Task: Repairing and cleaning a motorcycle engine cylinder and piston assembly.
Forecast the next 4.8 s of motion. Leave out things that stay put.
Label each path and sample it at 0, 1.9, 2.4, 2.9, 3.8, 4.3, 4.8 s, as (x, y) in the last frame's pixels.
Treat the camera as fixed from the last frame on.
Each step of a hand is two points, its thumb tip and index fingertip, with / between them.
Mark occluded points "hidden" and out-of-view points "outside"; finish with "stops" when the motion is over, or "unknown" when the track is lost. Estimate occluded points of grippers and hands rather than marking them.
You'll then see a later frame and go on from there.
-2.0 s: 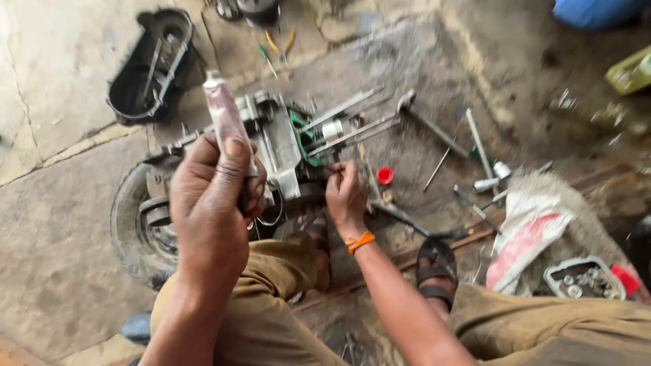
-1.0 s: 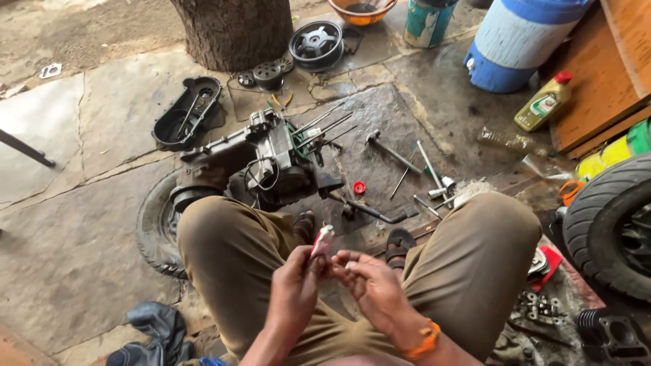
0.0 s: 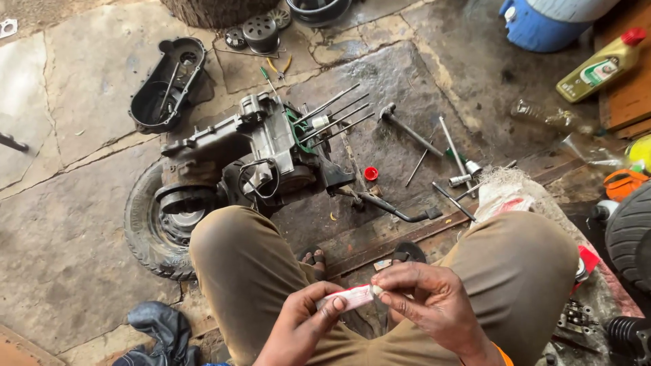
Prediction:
red and white sealant tube: (348, 298) outside outside stops
olive green rag with red trim: hidden outside outside outside (601, 347) outside outside
black finned engine cylinder block: (631, 338) (631, 338) (631, 338) (631, 338) (631, 338) outside outside
right hand: (387, 301)/(383, 289) outside outside outside outside/(604, 359) (606, 362)/outside outside

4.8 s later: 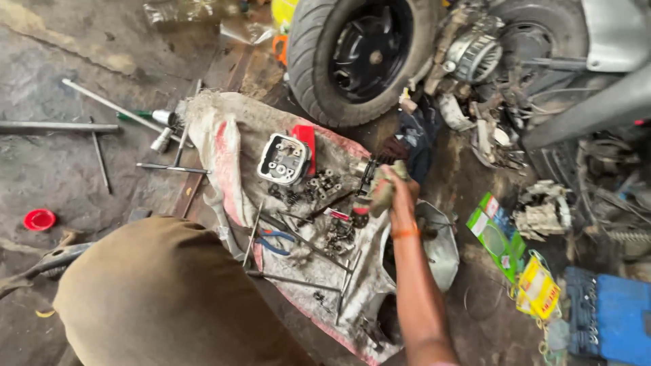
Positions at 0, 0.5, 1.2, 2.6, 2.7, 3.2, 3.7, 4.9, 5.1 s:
olive green rag with red trim: (382, 191) outside outside outside outside outside outside outside outside
black finned engine cylinder block: (374, 178) outside outside outside hidden outside hidden outside outside
right hand: (381, 170)/(382, 172) outside/(209, 324) outside outside outside unknown

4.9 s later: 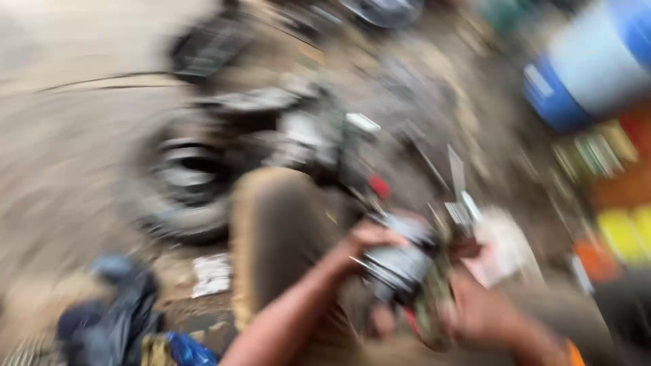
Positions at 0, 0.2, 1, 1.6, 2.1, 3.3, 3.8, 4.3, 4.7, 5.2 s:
olive green rag with red trim: (432, 295) (534, 215) (457, 258) (467, 211) (452, 292) (603, 211) (468, 228) (484, 279) (536, 263) (508, 274)
black finned engine cylinder block: (397, 259) (378, 223) (403, 242) (375, 235) (407, 250) (434, 190) (436, 196) (401, 183) (424, 198) (437, 214)
left hand: (406, 252)/(421, 238) (344, 204)/(378, 188) (376, 220)/(400, 210) (336, 211)/(367, 192) (373, 220)/(411, 178) (387, 177)/(429, 172) (409, 203)/(428, 185) (361, 206)/(369, 206) (386, 201)/(409, 193) (401, 206)/(427, 201)
right hand: (435, 307)/(426, 284) (567, 235)/(542, 210) (479, 265)/(480, 237) (467, 226)/(464, 195) (446, 315)/(446, 298) (595, 224)/(589, 182) (452, 242)/(479, 224) (484, 256)/(475, 235) (570, 271)/(569, 261) (522, 278)/(540, 277)

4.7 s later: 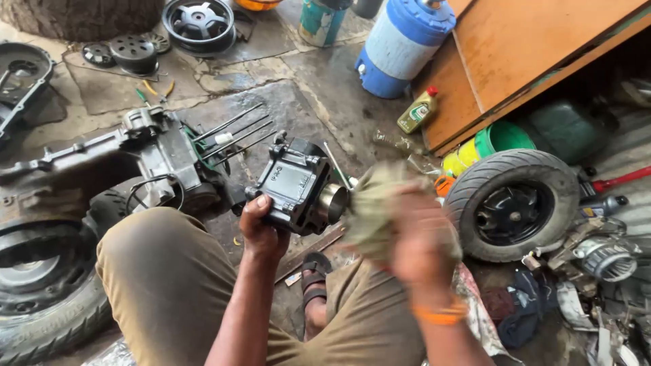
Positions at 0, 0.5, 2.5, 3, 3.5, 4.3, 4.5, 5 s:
olive green rag with red trim: (387, 211) (368, 229) hidden hidden hidden (427, 217) (423, 226) (310, 231)
black finned engine cylinder block: (297, 187) (311, 197) (355, 212) (328, 228) (309, 239) (281, 210) (280, 212) (276, 213)
left hand: (262, 202)/(284, 186) (276, 201)/(301, 189) (340, 235)/(328, 173) (348, 238)/(327, 183) (279, 222)/(271, 212) (228, 214)/(269, 148) (240, 225)/(275, 151) (246, 217)/(276, 158)
right hand: (409, 208)/(406, 201) (380, 228)/(388, 222) unknown

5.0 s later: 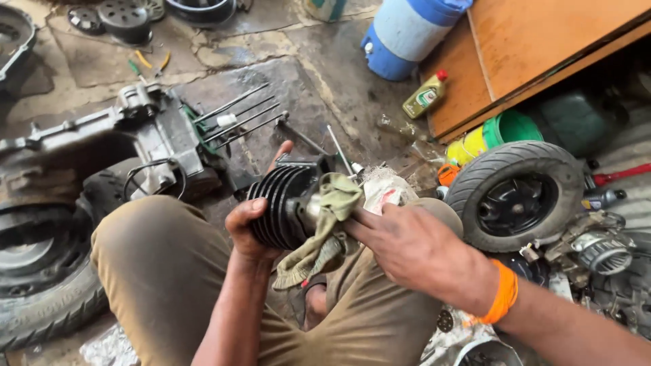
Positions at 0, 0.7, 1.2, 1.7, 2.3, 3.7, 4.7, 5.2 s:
olive green rag with red trim: (323, 226) (419, 226) (357, 284) (398, 201) (341, 213) (332, 258) (363, 198) (321, 201)
black finned engine cylinder block: (290, 203) (301, 201) (300, 202) (299, 207) (292, 207) (303, 210) (349, 198) (318, 197)
left hand: (259, 205)/(292, 142) (260, 200)/(294, 143) (258, 200)/(294, 146) (258, 204)/(292, 145) (256, 201)/(289, 144) (274, 211)/(303, 159) (282, 168)/(299, 157) (288, 177)/(298, 178)
right hand: (376, 247)/(349, 216) (451, 232)/(463, 206) (415, 269)/(405, 248) (445, 201)/(437, 183) (352, 226)/(350, 199) (353, 266)/(346, 239) (369, 192)/(342, 177) (365, 210)/(373, 179)

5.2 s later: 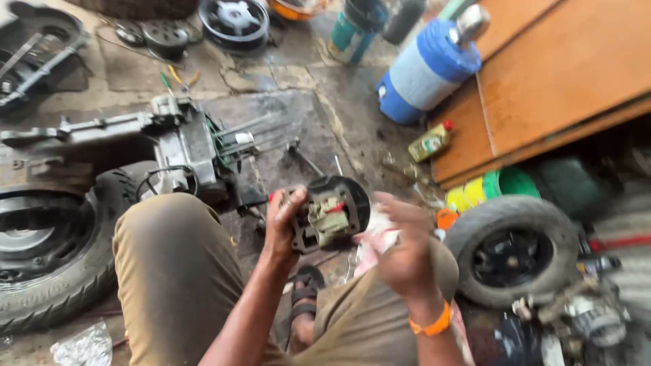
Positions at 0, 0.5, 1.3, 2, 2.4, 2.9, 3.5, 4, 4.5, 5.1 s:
olive green rag with red trim: (330, 219) (476, 213) (328, 246) (373, 266) (400, 278) (276, 183) (306, 191) (302, 191) (335, 186) (363, 232)
black finned engine cylinder block: (328, 215) (325, 219) (326, 220) (314, 196) (300, 202) (328, 210) (314, 209) (304, 224) (301, 216) (307, 202)
left hand: (301, 193)/(310, 195) (321, 204)/(296, 194) (338, 217)/(305, 195) (282, 183)/(292, 182) (252, 184)/(278, 181) (279, 194)/(293, 199) (284, 190)/(289, 195) (291, 192)/(290, 190) (290, 189)/(285, 192) (264, 184)/(276, 189)
right hand: (372, 231)/(382, 202) (594, 219)/(568, 208) (346, 263)/(349, 249) unknown

